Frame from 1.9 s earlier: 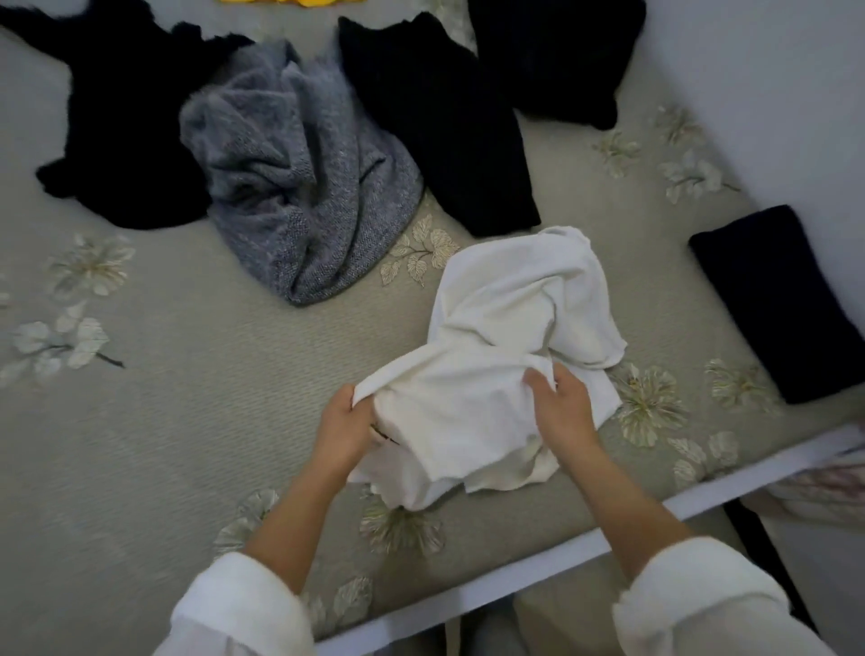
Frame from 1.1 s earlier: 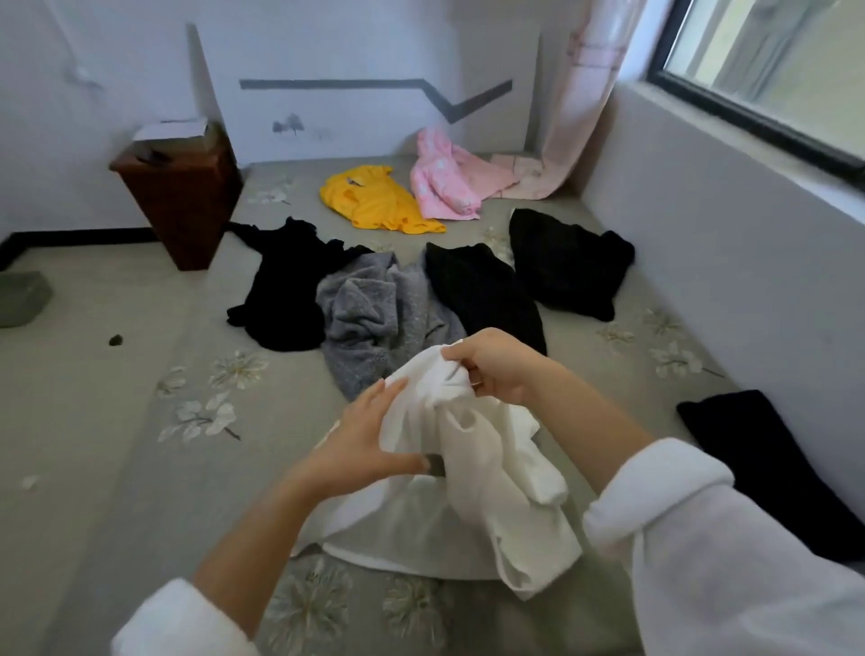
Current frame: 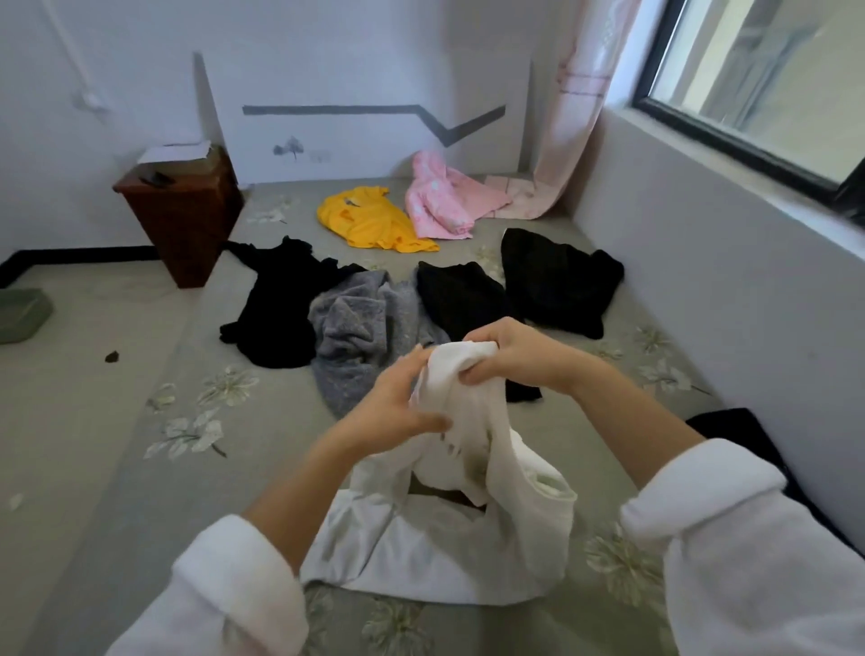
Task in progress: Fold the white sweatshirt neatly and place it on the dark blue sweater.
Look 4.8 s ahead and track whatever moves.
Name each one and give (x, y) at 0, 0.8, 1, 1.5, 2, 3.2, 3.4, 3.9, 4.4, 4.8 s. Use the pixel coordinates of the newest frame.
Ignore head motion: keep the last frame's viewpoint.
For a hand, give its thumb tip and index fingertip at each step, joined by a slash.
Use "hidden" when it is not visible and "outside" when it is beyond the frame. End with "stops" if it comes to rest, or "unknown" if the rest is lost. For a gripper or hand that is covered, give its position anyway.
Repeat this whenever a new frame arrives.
white sweatshirt: (466, 467) (425, 411) (408, 419) (374, 359) (349, 314) (369, 377) (373, 393) (381, 417) (355, 341) (355, 342)
left hand: (451, 415)/(454, 345) (467, 410)/(460, 409) (354, 392)/(350, 396) (248, 216)/(257, 225) (184, 91)/(161, 82) (229, 298)/(246, 283) (232, 346)/(300, 296) (240, 387)/(270, 392) (130, 283)/(174, 247) (131, 193)/(160, 195)
right hand: (461, 380)/(460, 375) (435, 241)/(435, 239) (508, 201)/(517, 172) (495, 174)/(500, 171) (525, 64)/(535, 113) (479, 248)/(460, 240) (479, 261)/(448, 230) (490, 288)/(507, 284) (536, 255)/(517, 224) (509, 195)/(510, 206)

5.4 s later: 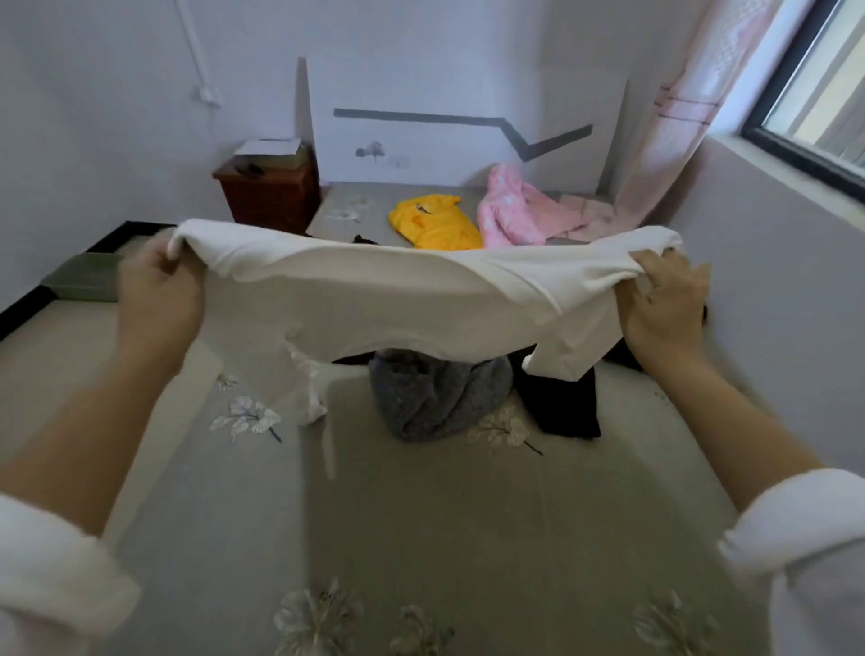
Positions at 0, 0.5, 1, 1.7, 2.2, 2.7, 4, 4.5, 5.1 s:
white sweatshirt: (419, 300) (405, 500) (414, 542) (412, 517) (418, 493) (415, 464) (454, 507) (469, 518) (482, 526)
left hand: (197, 238)/(226, 250) (280, 572)/(265, 592) outside (386, 514)/(385, 504) (375, 396)/(376, 383) (362, 366)/(360, 366) (519, 557)/(500, 524) (561, 584)/(529, 543) outside/(620, 648)
right hand: (618, 269)/(617, 270) (564, 575)/(596, 576) outside (486, 522)/(485, 512) (469, 397)/(467, 385) (486, 376)/(488, 376) (663, 517)/(671, 536) (638, 552)/(676, 533) (760, 565)/(728, 551)

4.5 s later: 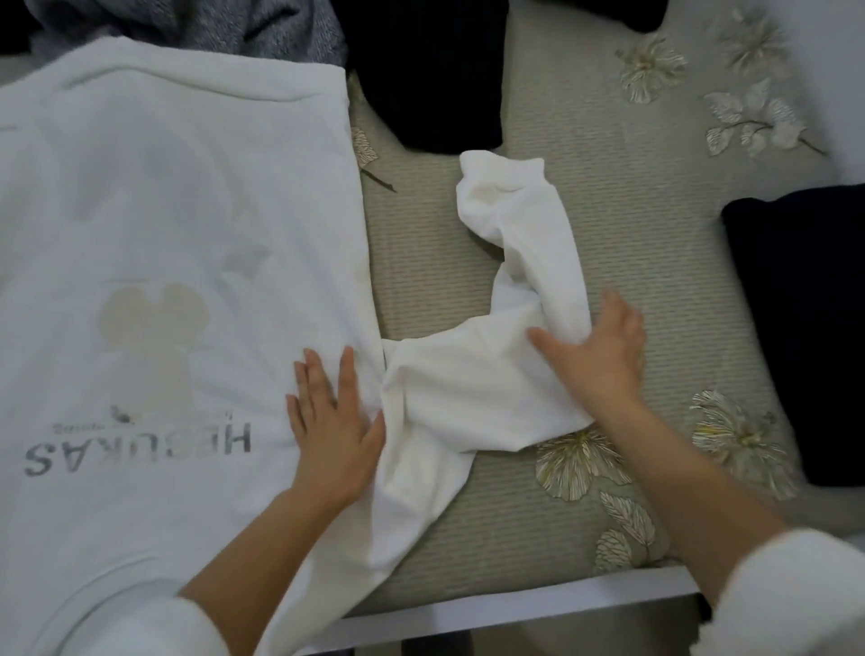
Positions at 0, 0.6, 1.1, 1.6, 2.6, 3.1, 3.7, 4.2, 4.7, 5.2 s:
white sweatshirt: (182, 325) (220, 334) (237, 338) (85, 362) (105, 323) (94, 336) (90, 355) (15, 363) (13, 360) (23, 359)
left hand: (390, 400)/(341, 345) (493, 484)/(486, 463) (505, 495)/(501, 434) (437, 480)/(431, 413) (32, 238)/(19, 224) outside outside outside outside outside
right hand: (534, 328)/(603, 290) (735, 321)/(683, 306) (719, 329)/(703, 316) (339, 120)/(378, 14) (314, 394)/(358, 342) (215, 393)/(232, 324) (23, 454)/(25, 393) (25, 485)/outside (4, 496)/outside (21, 497)/outside

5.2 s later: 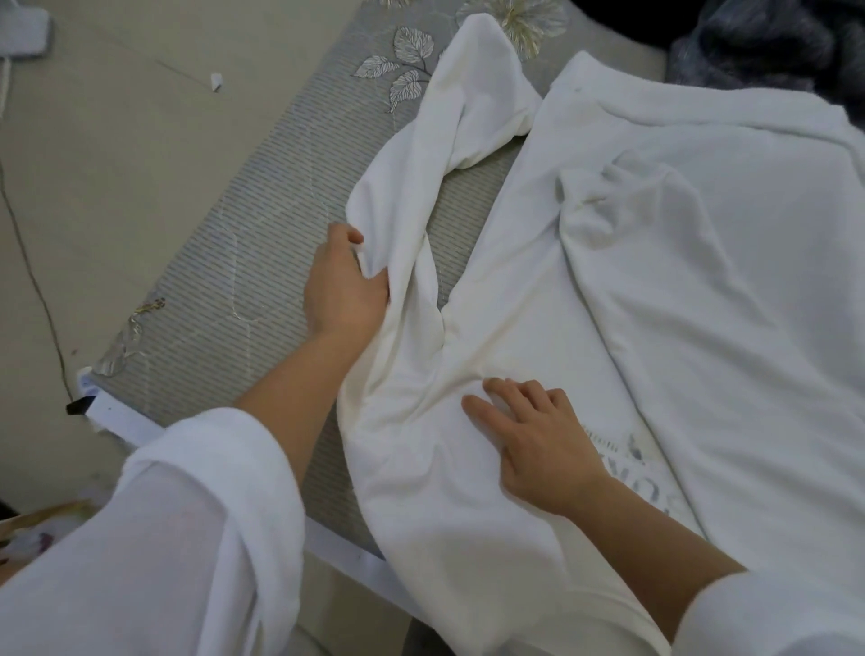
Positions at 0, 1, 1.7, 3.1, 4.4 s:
white sweatshirt: (629, 372) (620, 386) (679, 403) (659, 386) (659, 396)
left hand: (388, 265)/(363, 250) (209, 325)/(225, 302) (547, 417)/(553, 382) (391, 478)/(460, 393) (505, 345)/(480, 305)
right hand: (516, 464)/(478, 408) (463, 446)/(471, 397) (609, 398)/(592, 403) outside (841, 360)/outside

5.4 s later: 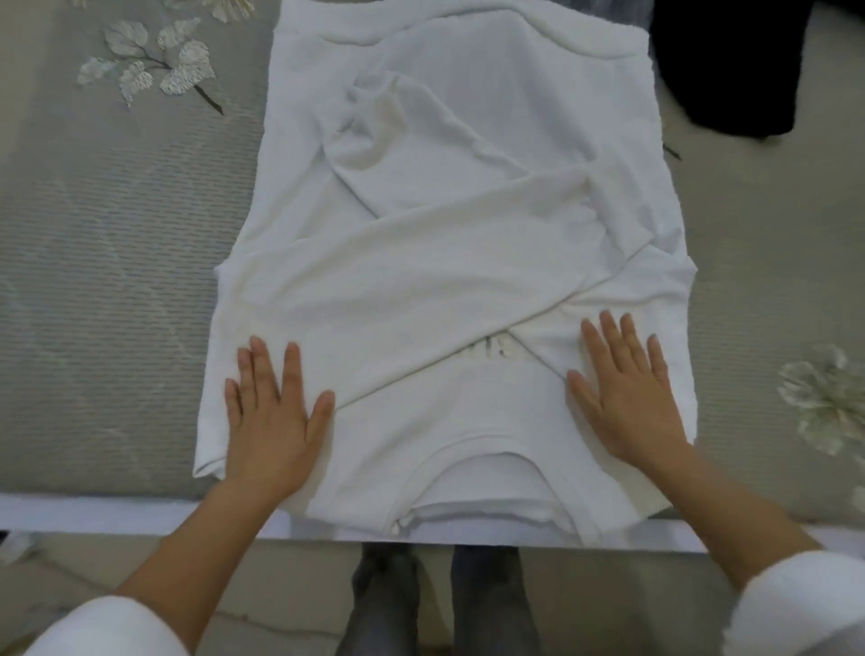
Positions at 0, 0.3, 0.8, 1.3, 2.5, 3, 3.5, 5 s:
white sweatshirt: (453, 277) (455, 270) (463, 271) (495, 443) (478, 298) (478, 286) (473, 296) (458, 297)
left hand: (328, 390)/(287, 340) (339, 555)/(367, 466) (318, 481)/(360, 452) outside (335, 170)/(327, 182) (414, 217)/(398, 184) (470, 286)/(450, 247) (663, 404)/(664, 357)
right hand: (572, 371)/(589, 320) (637, 555)/(614, 486) (640, 502)/(603, 448) outside (649, 201)/(645, 209) (587, 221)/(607, 185) (548, 301)/(557, 260) (674, 267)/(679, 273)

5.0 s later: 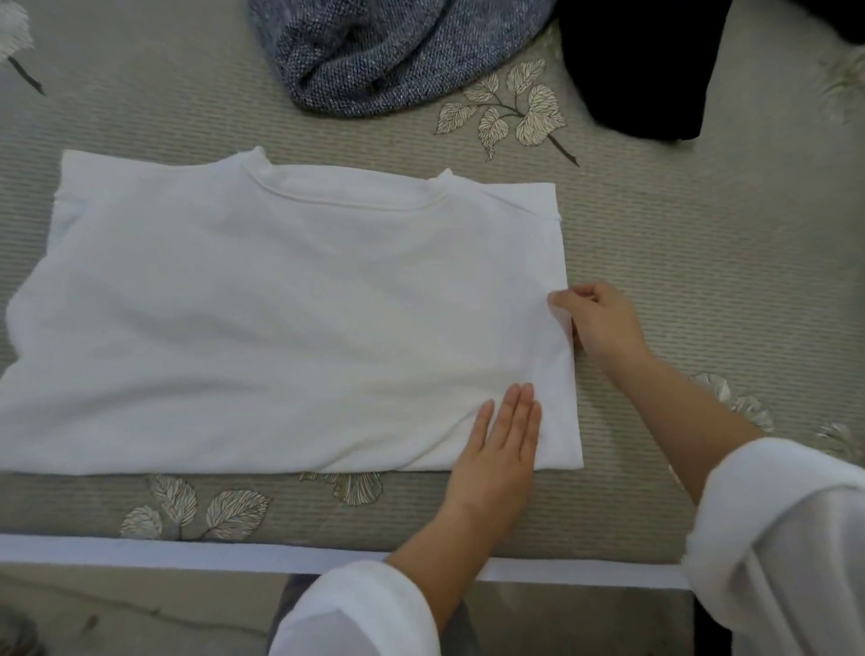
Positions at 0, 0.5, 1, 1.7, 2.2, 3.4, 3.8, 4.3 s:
white sweatshirt: (304, 318) (286, 321) (137, 325) (93, 321) (111, 324) (83, 360) (84, 420) (673, 498)
left hand: (515, 445)/(526, 392) (499, 444)/(529, 399) (185, 417)/(152, 387) outside outside outside outside (486, 456)/(501, 393)
right hand: (549, 292)/(559, 297) (507, 275)/(504, 271) (223, 216)/(215, 231) (6, 259)/(14, 206) (109, 241)/(105, 193) (186, 269)/(247, 261) (217, 338)/(258, 327) outside/(855, 521)

